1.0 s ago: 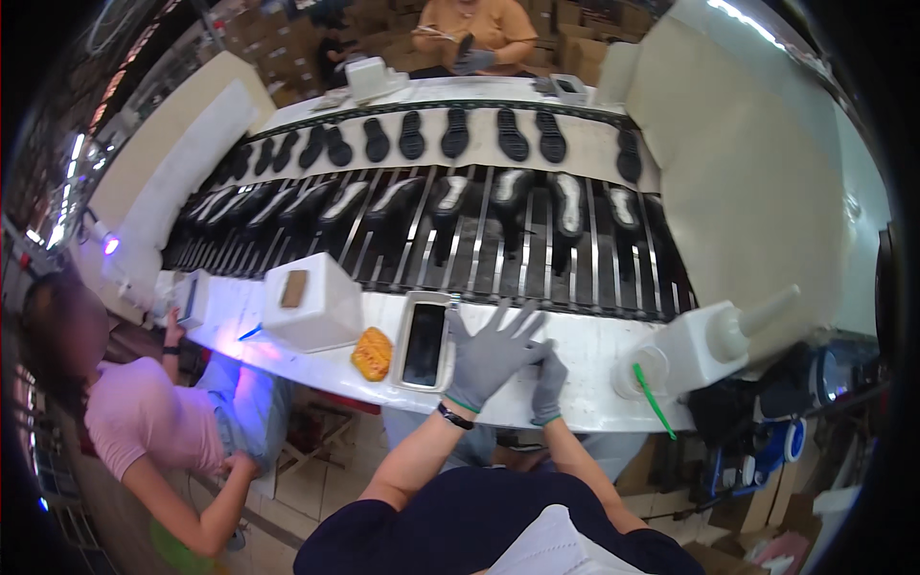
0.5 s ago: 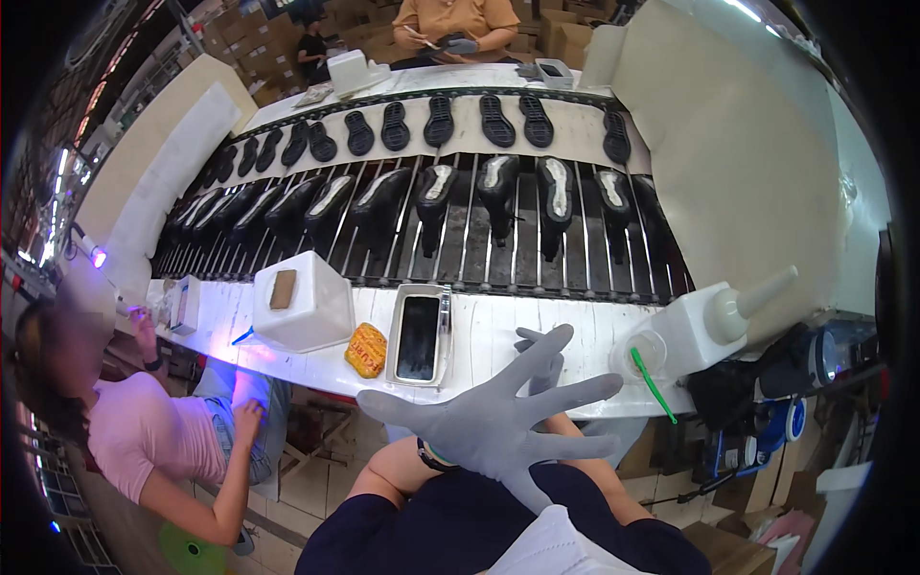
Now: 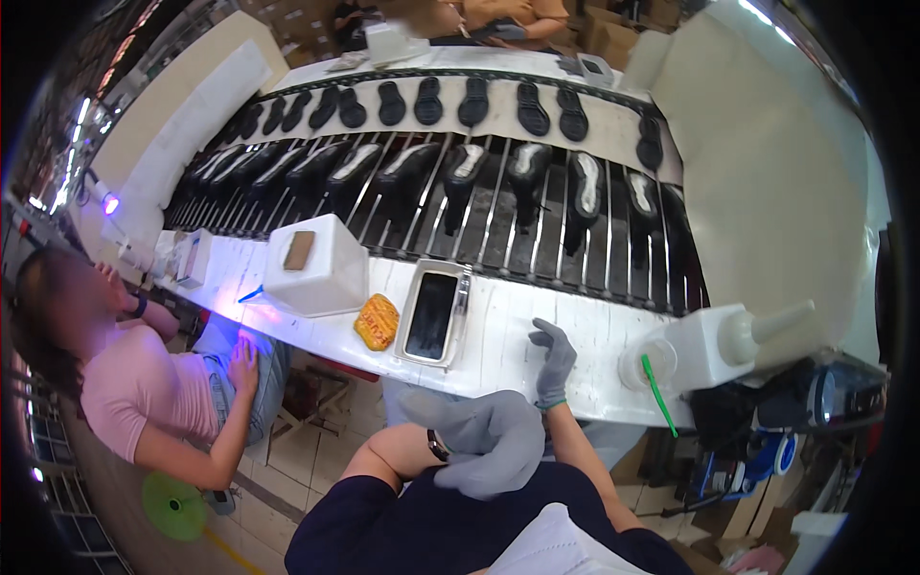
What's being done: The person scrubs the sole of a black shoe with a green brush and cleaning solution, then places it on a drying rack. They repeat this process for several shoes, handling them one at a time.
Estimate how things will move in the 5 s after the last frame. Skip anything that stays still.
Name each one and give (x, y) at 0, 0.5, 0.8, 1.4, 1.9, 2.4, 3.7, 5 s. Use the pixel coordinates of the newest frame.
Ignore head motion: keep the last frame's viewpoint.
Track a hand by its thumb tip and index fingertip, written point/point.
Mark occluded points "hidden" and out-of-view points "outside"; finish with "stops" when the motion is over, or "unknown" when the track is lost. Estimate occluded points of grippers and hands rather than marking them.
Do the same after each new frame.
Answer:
left hand: (400, 370)/(473, 475) (513, 328)/(529, 371) (524, 331)/(524, 345) (526, 337)/(527, 346) stops
right hand: (562, 331)/(539, 319) (539, 330)/(527, 321) (538, 331)/(528, 322) (544, 331)/(527, 323) (546, 328)/(530, 320) (544, 329)/(527, 323) (543, 330)/(528, 323) (549, 344)/(542, 331)

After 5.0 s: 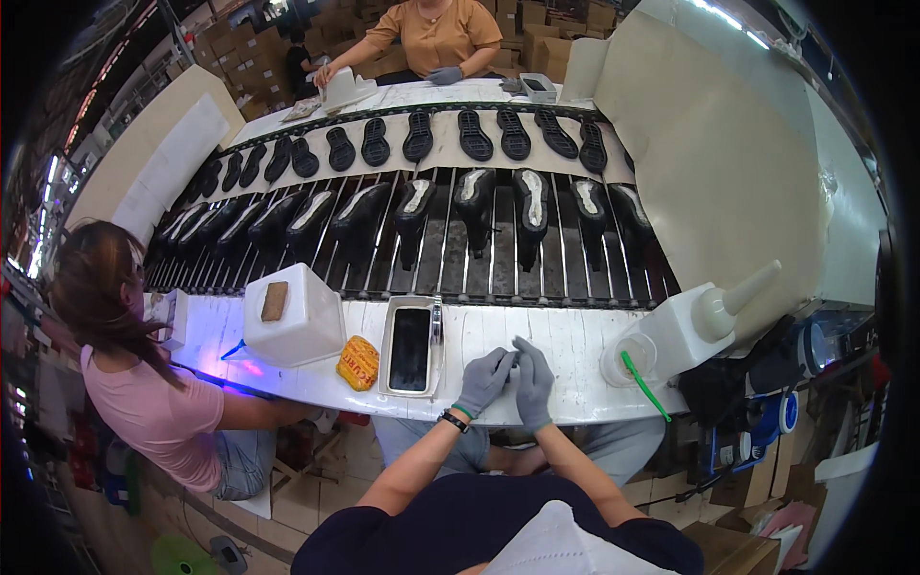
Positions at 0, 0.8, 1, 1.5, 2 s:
right hand: (525, 359)/(516, 348) (522, 427)/(530, 430) (525, 432)/(534, 435) (536, 442)/(544, 441) (532, 437)/(539, 436)

